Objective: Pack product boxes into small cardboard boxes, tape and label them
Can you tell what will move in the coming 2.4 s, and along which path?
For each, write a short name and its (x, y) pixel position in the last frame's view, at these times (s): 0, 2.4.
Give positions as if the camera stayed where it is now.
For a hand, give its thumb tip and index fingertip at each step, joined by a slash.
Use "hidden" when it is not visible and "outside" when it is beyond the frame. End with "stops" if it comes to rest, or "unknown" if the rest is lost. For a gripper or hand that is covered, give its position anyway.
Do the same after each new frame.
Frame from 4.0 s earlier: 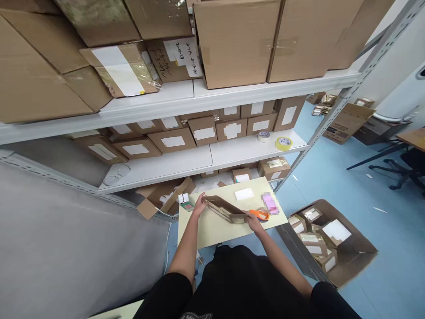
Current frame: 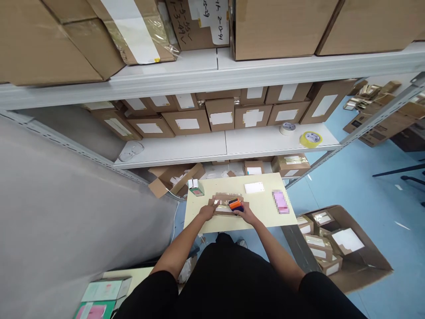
left hand: (217, 215)/(220, 204) (220, 197)/(220, 198)

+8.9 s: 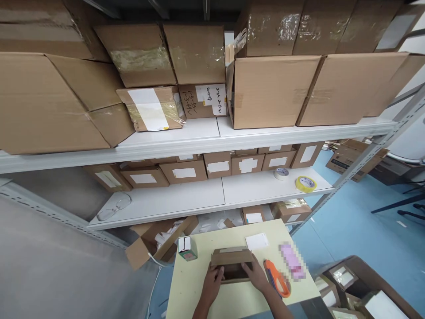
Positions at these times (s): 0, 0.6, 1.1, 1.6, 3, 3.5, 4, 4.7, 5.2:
small cardboard shipping box: (232, 267) (235, 276) (230, 311) outside hidden hidden hidden hidden hidden
left hand: (225, 269)/(224, 281) (224, 298)/(229, 294) outside outside unknown
right hand: (243, 264)/(244, 254) (253, 279)/(248, 253) (243, 288)/(240, 277) outside unknown

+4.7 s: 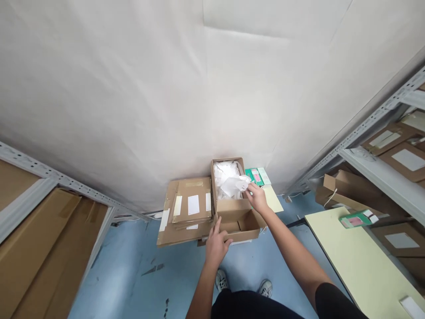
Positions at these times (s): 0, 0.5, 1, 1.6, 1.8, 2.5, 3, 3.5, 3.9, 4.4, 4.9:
small cardboard shipping box: (238, 223) (290, 221) (386, 248) (403, 243) (394, 238) (391, 236) (391, 236) (391, 236) (391, 236) (394, 240) (418, 258)
green and pink product box: (357, 219) (357, 219) (357, 219) (357, 219) (357, 219) (348, 204) (362, 202) (378, 242) (371, 248) (367, 247) (376, 256)
wad of white packing paper: (234, 184) (291, 222) (399, 254) (406, 241) (399, 238) (395, 233) (395, 233) hidden hidden hidden hidden
left hand: (229, 240)/(228, 241) (279, 239)/(279, 238) (356, 251)/(356, 252) (368, 238)/(373, 242) (356, 234)/(362, 235) (356, 203)/(363, 198) (370, 196)/(377, 191) unknown
right hand: (246, 190)/(243, 192) (297, 232)/(291, 221) (408, 266)/(405, 254) outside (413, 249)/(424, 244) (358, 199)/(365, 199) (386, 210)/(385, 214) outside/(418, 251) (423, 259)/outside (407, 258)/(417, 261) outside

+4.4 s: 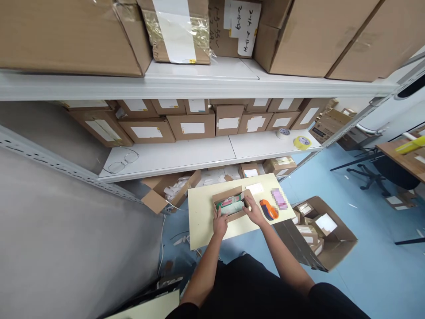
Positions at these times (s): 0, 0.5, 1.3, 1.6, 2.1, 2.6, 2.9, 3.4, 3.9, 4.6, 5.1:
small cardboard shipping box: (230, 205) (245, 210) (242, 300) outside outside outside outside outside outside (256, 242) (245, 204)
green and pink product box: (231, 206) (240, 212) (235, 287) outside outside outside outside outside outside (258, 245) (245, 208)
strip of white packing paper: hidden hidden hidden hidden hidden hidden outside outside outside (252, 240) (241, 202)
left hand: (229, 221)/(229, 215) (242, 227)/(243, 224) outside/(252, 314) outside outside outside outside outside outside (255, 266)/(255, 257) (236, 218)/(238, 215)
right hand: (243, 207)/(243, 196) (258, 210)/(252, 198) (248, 275)/(237, 267) outside outside outside outside outside outside (271, 242)/(264, 226) (267, 216)/(266, 201)

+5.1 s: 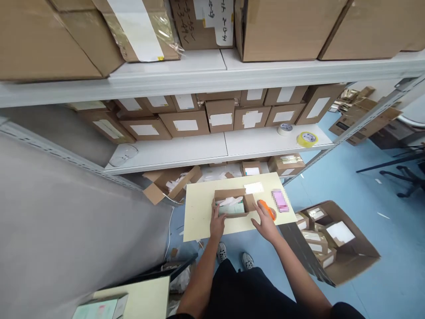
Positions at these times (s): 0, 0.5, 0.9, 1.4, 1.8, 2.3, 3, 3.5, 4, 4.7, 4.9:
small cardboard shipping box: (232, 204) (227, 205) (228, 204) (226, 203) (226, 200) (228, 204) (241, 205) (241, 206) (241, 206) (246, 207) (246, 207)
orange and blue tape dispenser: (267, 210) (267, 210) (267, 210) (267, 210) (267, 210) (267, 210) (263, 210) (264, 205) (250, 200) (254, 206) (254, 207)
left hand: (223, 217)/(227, 214) (213, 209)/(206, 205) (219, 223)/(218, 208) (218, 219)/(219, 211) (214, 209)/(213, 192) (218, 212)/(221, 203) (228, 218)/(233, 205) unknown
right hand: (253, 218)/(253, 202) (247, 214)/(249, 200) (251, 215)/(260, 203) (236, 217)/(238, 206) (239, 207)/(246, 197) (240, 207)/(248, 198) (264, 219)/(263, 211) (265, 210)/(264, 206) (253, 203)/(252, 202) (257, 211)/(257, 208) (257, 212)/(256, 209)

